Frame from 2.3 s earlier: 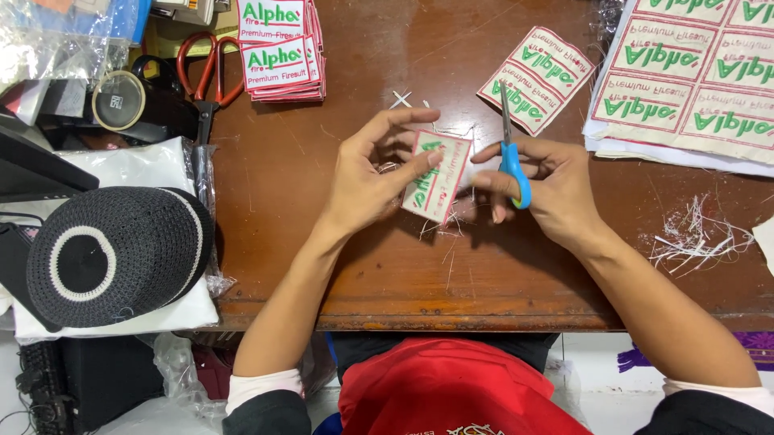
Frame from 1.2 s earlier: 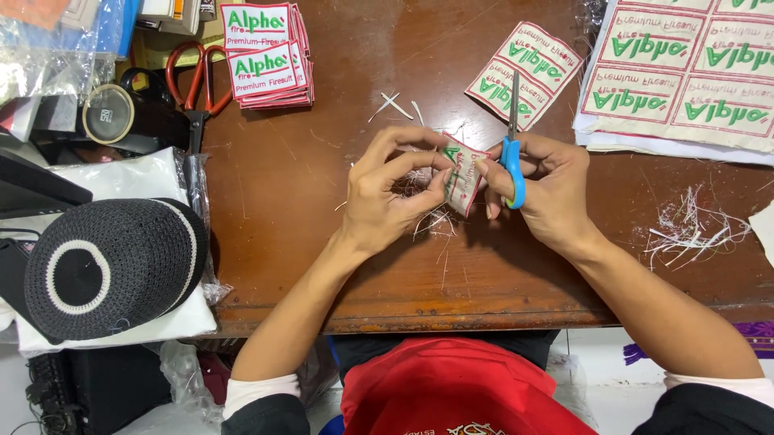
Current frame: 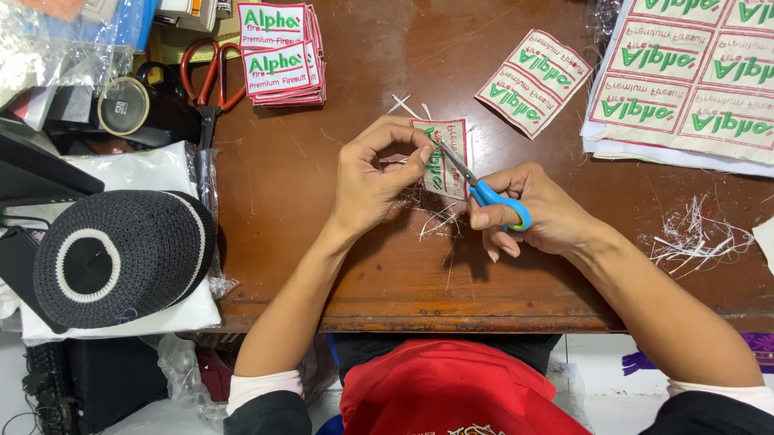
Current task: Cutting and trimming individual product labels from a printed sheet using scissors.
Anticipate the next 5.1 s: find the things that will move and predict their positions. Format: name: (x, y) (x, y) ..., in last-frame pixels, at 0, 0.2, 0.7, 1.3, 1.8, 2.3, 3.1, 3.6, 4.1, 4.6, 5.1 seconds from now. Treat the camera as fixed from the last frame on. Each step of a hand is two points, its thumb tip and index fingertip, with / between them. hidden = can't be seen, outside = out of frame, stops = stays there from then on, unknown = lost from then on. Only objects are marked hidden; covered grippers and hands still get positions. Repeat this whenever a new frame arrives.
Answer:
blue-handled scissors: (480, 191) (476, 200) (525, 142) (499, 163) (479, 195) (482, 186) (476, 189) (513, 161) (497, 168) (510, 158) (502, 165)
single red-bordered Alpha label: (441, 157) (435, 151) (477, 153) (454, 178) (430, 160) (431, 159) (439, 153) (463, 186) (480, 214) (485, 202) (482, 208)
left hand: (426, 152)/(427, 145) (420, 143)/(421, 138) (440, 165)/(441, 159) (457, 191)/(458, 143) (429, 158)/(425, 133) (430, 155)/(429, 131) (431, 154)/(423, 121) (461, 180)/(455, 134) (459, 186)/(468, 180) (467, 178)/(468, 171) (465, 181)/(472, 179)
right hand: (464, 225)/(481, 230) (464, 245)/(479, 239) (489, 159)/(499, 155) (471, 183)/(478, 178) (463, 234)/(480, 232) (470, 221)/(475, 224) (462, 224)/(464, 220) (479, 177)/(482, 164) (479, 187)/(483, 184) (484, 175)/(488, 171) (476, 177)/(481, 176)

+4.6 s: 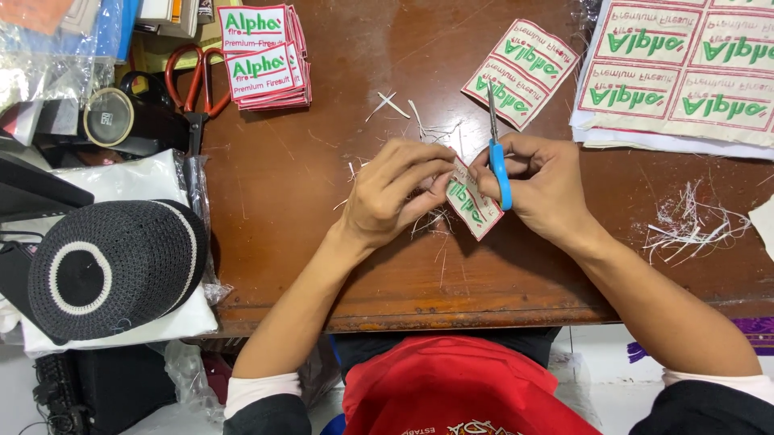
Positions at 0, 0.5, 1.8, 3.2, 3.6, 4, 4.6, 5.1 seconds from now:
blue-handled scissors: (496, 152) (487, 160) (472, 190) (513, 128) (511, 131) (501, 143) (503, 143) (513, 136)
single red-bordered Alpha label: (472, 198) (468, 205) (426, 162) (452, 150) (450, 151) (441, 164) (441, 163) (448, 154)
left hand: (451, 175)/(452, 168) (449, 178)/(455, 176) (414, 155)/(416, 156) (385, 173)/(390, 185) (410, 188)/(407, 143) (408, 152)/(407, 145) (389, 139)/(399, 136) (321, 313)/(337, 330)
right hand: (471, 170)/(475, 166) (463, 173)/(468, 172) (457, 237)/(471, 232) (483, 153)/(493, 148) (482, 156)/(492, 149) (472, 167)/(480, 163) (474, 168)/(480, 163) (476, 158)/(487, 157)

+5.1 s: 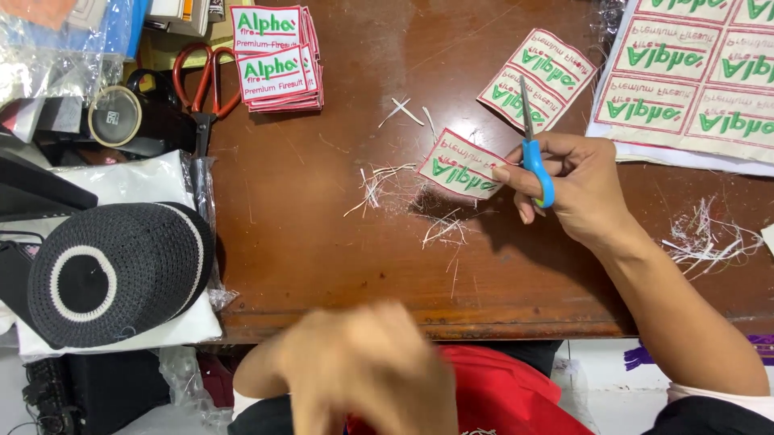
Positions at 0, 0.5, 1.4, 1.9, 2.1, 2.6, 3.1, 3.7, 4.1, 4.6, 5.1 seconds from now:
blue-handled scissors: (531, 150) (537, 151) (489, 202) (481, 203) (481, 203) (476, 199) (475, 202) (546, 155) (513, 164) stops
single red-bordered Alpha label: (463, 166) (465, 168) (438, 155) (439, 157) (442, 156) (443, 153) (465, 148) (447, 171) (452, 185) (454, 167) (456, 171)
right hand: (493, 171)/(503, 170) (500, 172)/(504, 174) (472, 246)/(479, 235) (463, 242)/(474, 240) (463, 243)/(476, 241) (468, 234)/(464, 233) (461, 245)/(458, 234) (502, 164)/(525, 152) (476, 185)/(490, 163) (481, 180)/(498, 165) (481, 180)/(497, 163)

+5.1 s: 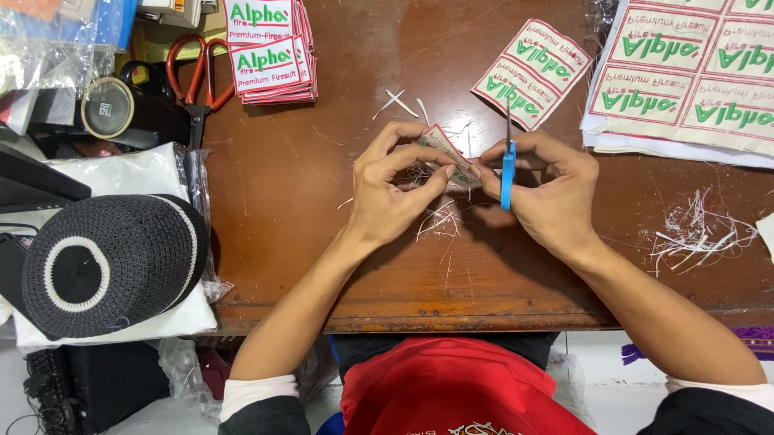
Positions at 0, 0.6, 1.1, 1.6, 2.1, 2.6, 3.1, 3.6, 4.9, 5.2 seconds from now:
blue-handled scissors: (509, 155) (483, 194) (478, 190) (505, 162) (530, 127) (533, 128) (521, 144) (519, 144) (530, 132) (537, 129)
single red-bordered Alpha label: (449, 160) (431, 148) (432, 147) (421, 146) (458, 141) (456, 140) (446, 158) (446, 160) (460, 162) (463, 155)
left hand: (446, 168)/(445, 162) (425, 156)/(427, 156) (426, 157)/(427, 160) (417, 151)/(416, 147) (400, 165)/(400, 168) (406, 193)/(406, 152) (443, 181)/(433, 127) (438, 163)/(436, 134) (426, 143)/(436, 149) (430, 153)/(437, 151)
right hand: (474, 168)/(491, 151) (471, 239)/(488, 237) (465, 235)/(481, 233) (474, 202)/(486, 172) (495, 155)/(503, 147) (494, 155)/(503, 146) (487, 171)/(493, 162) (484, 170)/(489, 159) (494, 156)/(501, 153) (501, 150)/(508, 147)

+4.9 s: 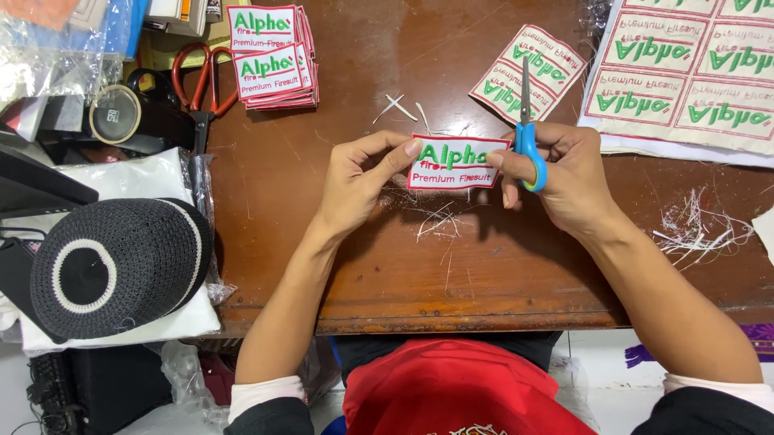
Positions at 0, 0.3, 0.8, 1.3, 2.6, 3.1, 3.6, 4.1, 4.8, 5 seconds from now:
blue-handled scissors: (525, 134) (531, 131) (533, 120) (525, 128) (510, 144) (489, 168) (527, 141) (488, 181) (461, 203) (461, 202)
single red-bordered Alpha label: (457, 163) (460, 157) (464, 153) (454, 137) (407, 138) (417, 162) (458, 166) (417, 186) (421, 194) (423, 194)
left hand: (423, 145)/(433, 150) (427, 154)/(435, 153) (437, 160)/(436, 160) (427, 151)/(427, 152) (438, 149)/(426, 140) (429, 165)/(428, 135) (419, 180)/(439, 136) (431, 155)/(425, 138) (432, 157)/(426, 143) (435, 157)/(428, 143)
right hand: (490, 157)/(498, 155) (497, 152)/(504, 149) (499, 145)/(505, 157) (490, 152)/(495, 153) (466, 155)/(474, 166) (455, 190)/(456, 189) (485, 163)/(487, 157) (456, 215)/(463, 208) (430, 237)/(446, 226) (431, 233)/(445, 225)

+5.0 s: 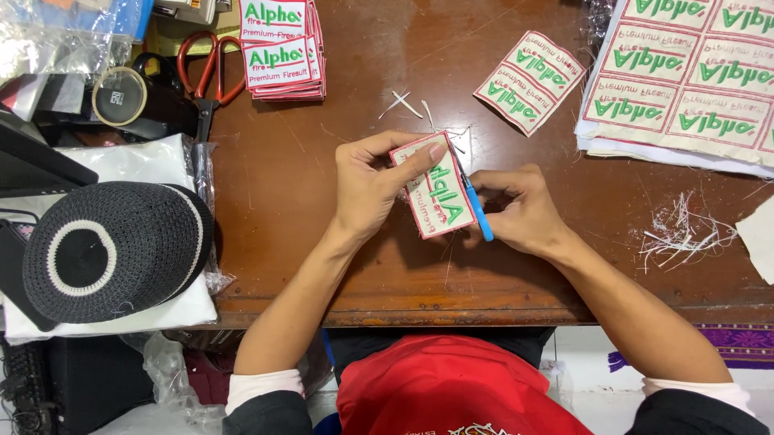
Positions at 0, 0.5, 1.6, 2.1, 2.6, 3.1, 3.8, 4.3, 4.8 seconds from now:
blue-handled scissors: (470, 193) (469, 191) (468, 190) (469, 188) (469, 189) (485, 167) (565, 111) (570, 105) (592, 99)
single red-bordered Alpha label: (433, 185) (433, 183) (432, 180) (436, 182) (437, 184) (436, 182) (436, 118) (440, 120) (309, 65)
left hand: (446, 149)/(440, 136) (444, 148)/(437, 136) (441, 145)/(435, 132) (445, 148)/(440, 134) (448, 149)/(442, 136) (445, 147)/(440, 133) (436, 161)/(442, 152) (442, 162)/(442, 164) (316, 88)/(319, 62)
right hand: (440, 222)/(453, 215) (441, 219)/(455, 216) (438, 221)/(454, 215) (438, 217)/(453, 215) (436, 221)/(454, 215) (452, 193)/(463, 191) (509, 127)/(526, 117) (520, 120)/(539, 117) (549, 126)/(599, 142)

